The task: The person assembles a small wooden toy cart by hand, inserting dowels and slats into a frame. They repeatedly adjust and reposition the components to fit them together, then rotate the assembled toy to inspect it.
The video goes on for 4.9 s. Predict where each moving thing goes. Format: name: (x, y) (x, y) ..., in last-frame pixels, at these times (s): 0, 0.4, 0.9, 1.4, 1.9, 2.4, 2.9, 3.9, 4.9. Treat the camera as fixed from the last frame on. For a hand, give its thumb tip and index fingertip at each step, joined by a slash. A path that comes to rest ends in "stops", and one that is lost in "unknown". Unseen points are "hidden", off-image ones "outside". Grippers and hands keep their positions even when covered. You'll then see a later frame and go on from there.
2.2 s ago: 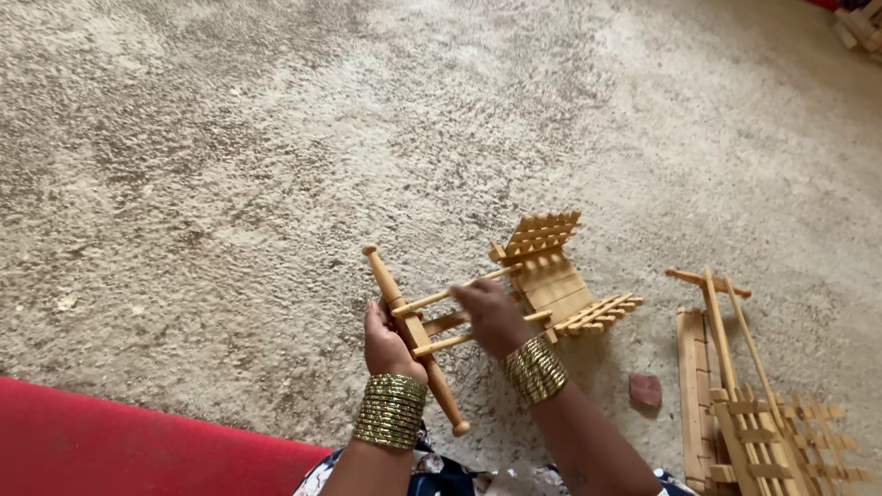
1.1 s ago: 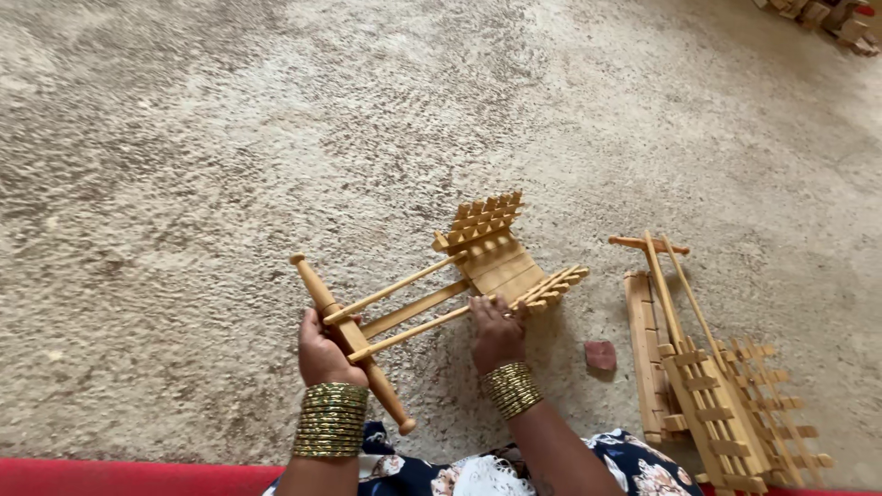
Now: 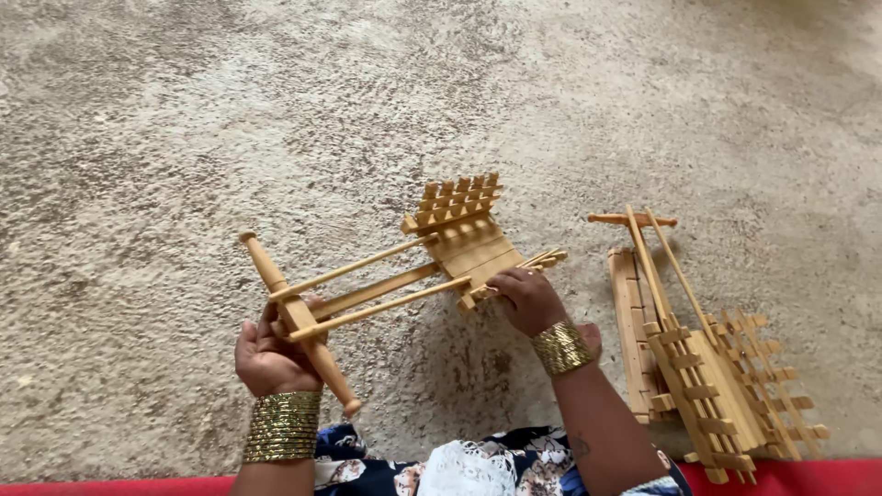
wooden toy cart with slatted sides: (449, 263) (444, 266) (421, 304) (420, 300) (426, 278) (433, 276) stops
left hand: (244, 324)/(277, 292) (376, 321)/(350, 286) (348, 305)/(335, 319) (303, 315)/(331, 314) (294, 303)/(325, 298) (300, 295)/(329, 282) (301, 297)/(330, 279) (311, 293)/(334, 280) (313, 291)/(336, 282)
right hand: (496, 294)/(492, 285) (487, 290)/(485, 288) (446, 355)/(436, 340) (465, 337)/(454, 328) (452, 344)/(438, 335) (497, 351)/(497, 335) (504, 333)/(503, 324) (457, 328)/(453, 327) (466, 321)/(456, 317)

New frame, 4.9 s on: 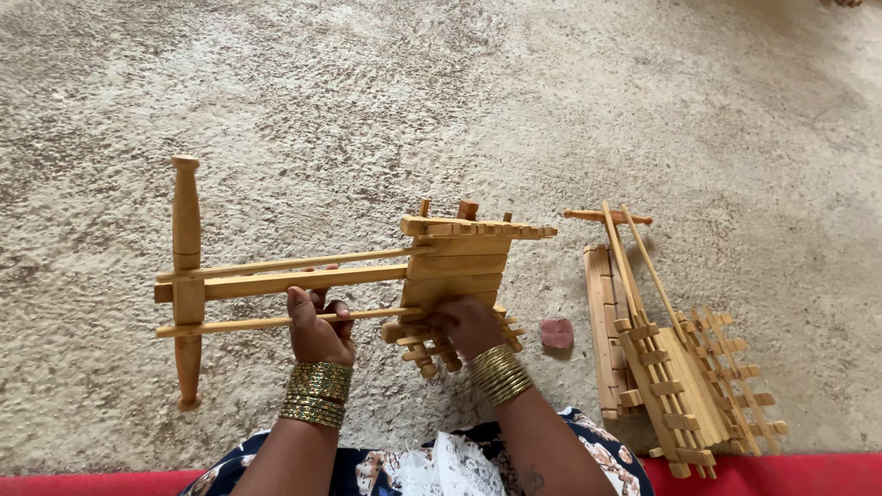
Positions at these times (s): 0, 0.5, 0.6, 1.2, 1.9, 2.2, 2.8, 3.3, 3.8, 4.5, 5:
left hand: (284, 285)/(309, 276) (284, 286)/(309, 277) (284, 286)/(309, 278) (285, 287)/(308, 273) (286, 287)/(305, 274) (285, 291)/(308, 286) (330, 303)/(303, 276) (328, 311)/(300, 283) (340, 302)/(312, 273) stops
right hand: (443, 318)/(433, 314) (427, 343)/(421, 342) (406, 348)/(405, 344) (474, 327)/(470, 324) (490, 318)/(491, 317) (425, 352)/(423, 347) (424, 345)/(417, 336) (503, 318)/(507, 314) (462, 338)/(457, 339) (447, 316)/(446, 309) (452, 304)/(454, 290)

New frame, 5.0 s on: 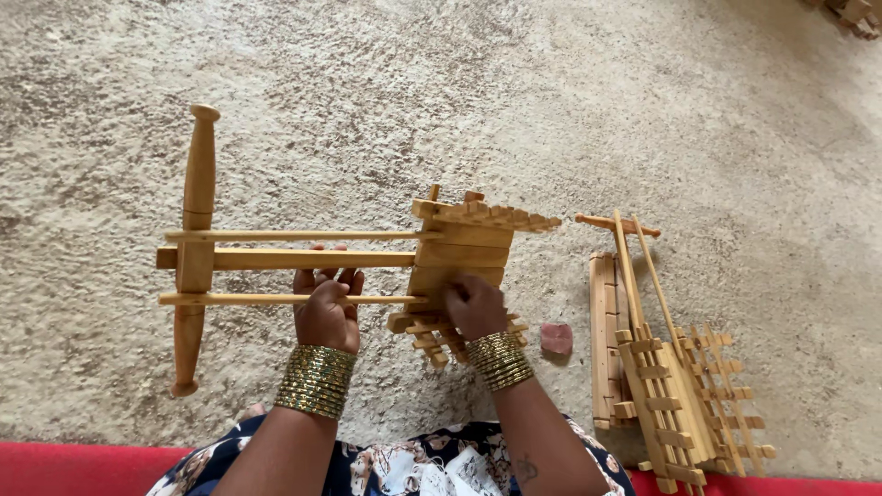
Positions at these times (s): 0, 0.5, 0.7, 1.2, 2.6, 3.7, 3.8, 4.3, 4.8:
small folded piece of sandpaper: hidden (481, 278) (492, 266) (430, 270) hidden hidden hidden hidden hidden
left hand: (343, 284)/(321, 249) (341, 286)/(317, 252) (343, 285)/(321, 251) (347, 286)/(323, 252) (359, 296)/(344, 271) (358, 298)/(342, 266) (353, 295)/(333, 257) (359, 291)/(342, 254) (352, 291)/(334, 250)
right hand: (449, 293)/(452, 279) (478, 285)/(482, 277) (491, 276)/(495, 269) (441, 280)/(439, 274) (473, 260)/(467, 243) (475, 266)/(469, 252) (444, 279)/(442, 261) (495, 273)/(495, 265) (476, 279)/(466, 262)

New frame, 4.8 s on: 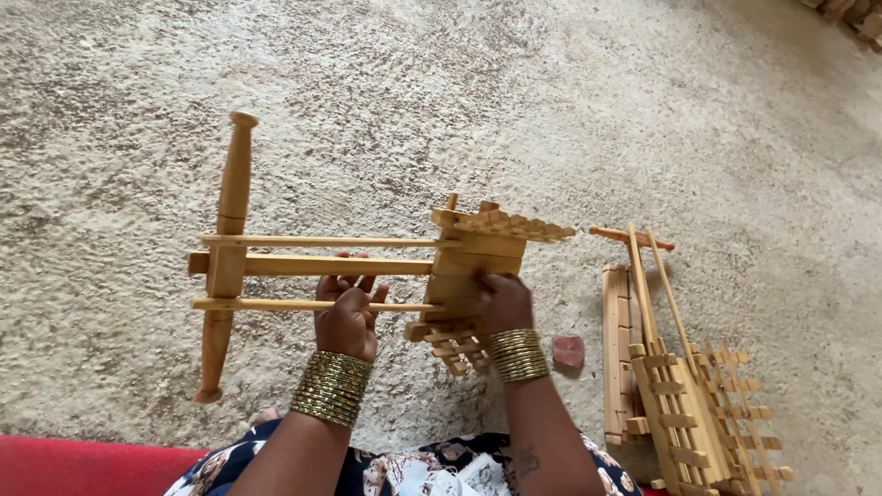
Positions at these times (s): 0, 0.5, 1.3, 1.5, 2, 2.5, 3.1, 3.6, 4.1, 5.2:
right hand: (487, 288)/(478, 270) (453, 298)/(447, 290) (482, 307)/(476, 298) (502, 310)/(496, 304) (459, 317)/(448, 319) (459, 320)/(449, 324) (505, 319)/(504, 314) (443, 338)/(436, 337) (498, 318)/(497, 317) (445, 332)/(439, 330)

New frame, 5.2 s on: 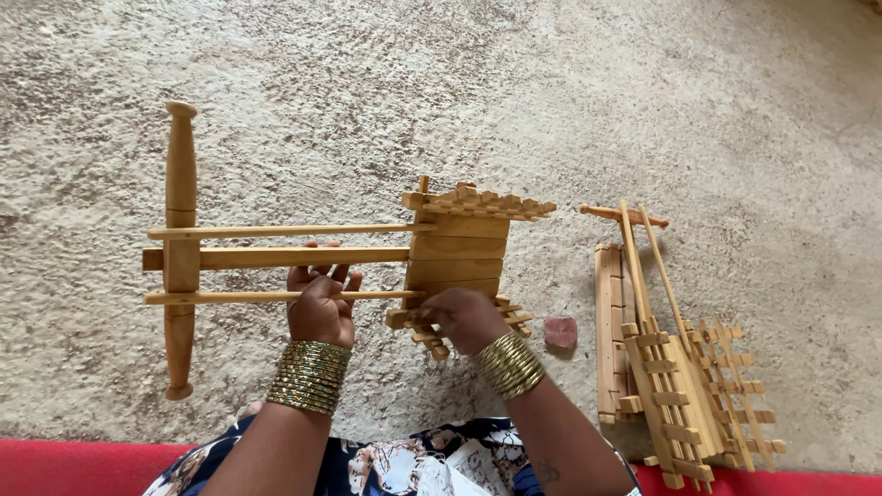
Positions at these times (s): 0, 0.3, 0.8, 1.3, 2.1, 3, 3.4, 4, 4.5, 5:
wooden toy cart with slatted sides: (418, 255) (418, 254) (418, 255) (416, 253) (413, 251) (404, 262) (415, 266) (408, 261) (404, 265) (394, 262)
small folded piece of sandpaper: hidden (511, 292) (430, 326) hidden hidden (537, 290) (541, 291) (515, 261) (474, 273) (517, 268)
left hand: (334, 282)/(314, 245) (336, 280)/(315, 244) (335, 282)/(315, 247) (338, 278)/(316, 243) (337, 279)/(316, 245) (345, 262)/(307, 245) (376, 276)/(339, 251) (314, 251)/(300, 263) (309, 255)/(292, 267) (289, 249)/(273, 257)
right hand: (430, 314)/(425, 313) (516, 295)/(510, 295) (433, 326)/(425, 321) (503, 308)/(505, 306) (491, 318)/(488, 313) (525, 292)/(535, 287) (542, 286)/(544, 280) (511, 249)/(514, 262) (472, 278)/(479, 269) (513, 268)/(514, 265)

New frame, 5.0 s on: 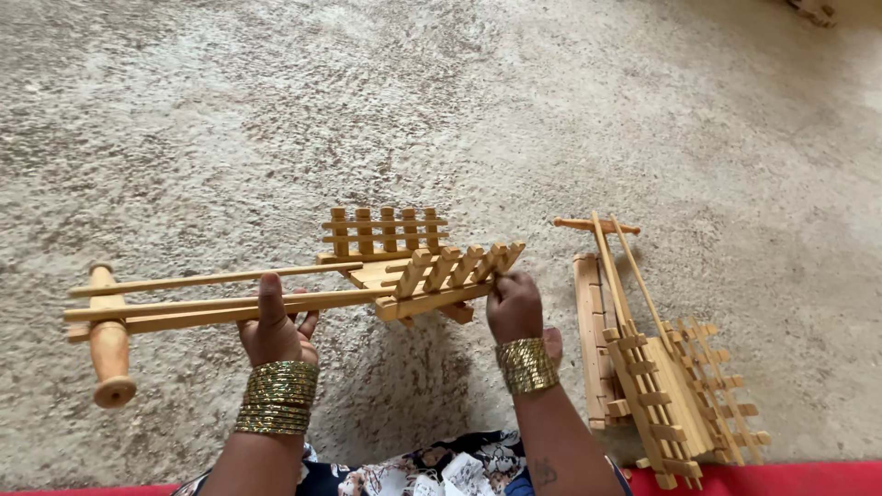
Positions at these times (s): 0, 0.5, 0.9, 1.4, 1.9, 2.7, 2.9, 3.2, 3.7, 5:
small folded piece of sandpaper: (496, 282) (410, 310) (484, 291) (462, 297) (476, 294) (498, 289) (503, 288) hidden hidden (458, 330)
left hand: (270, 279)/(256, 287) (262, 280)/(253, 292) (264, 280)/(256, 291) (260, 276)/(255, 288) (270, 281)/(265, 293) (265, 278)/(260, 287) (267, 280)/(262, 290) (258, 276)/(254, 291) (264, 286)/(258, 295) (245, 285)/(251, 303)
right hand: (492, 282)/(493, 279) (420, 312)/(417, 307) (490, 290)/(489, 287) (460, 301)/(463, 298) (424, 309)/(424, 311) (442, 303)/(451, 302) (496, 286)/(503, 283) (462, 298)/(461, 298) (428, 306)/(428, 307) (458, 335)/(455, 323)

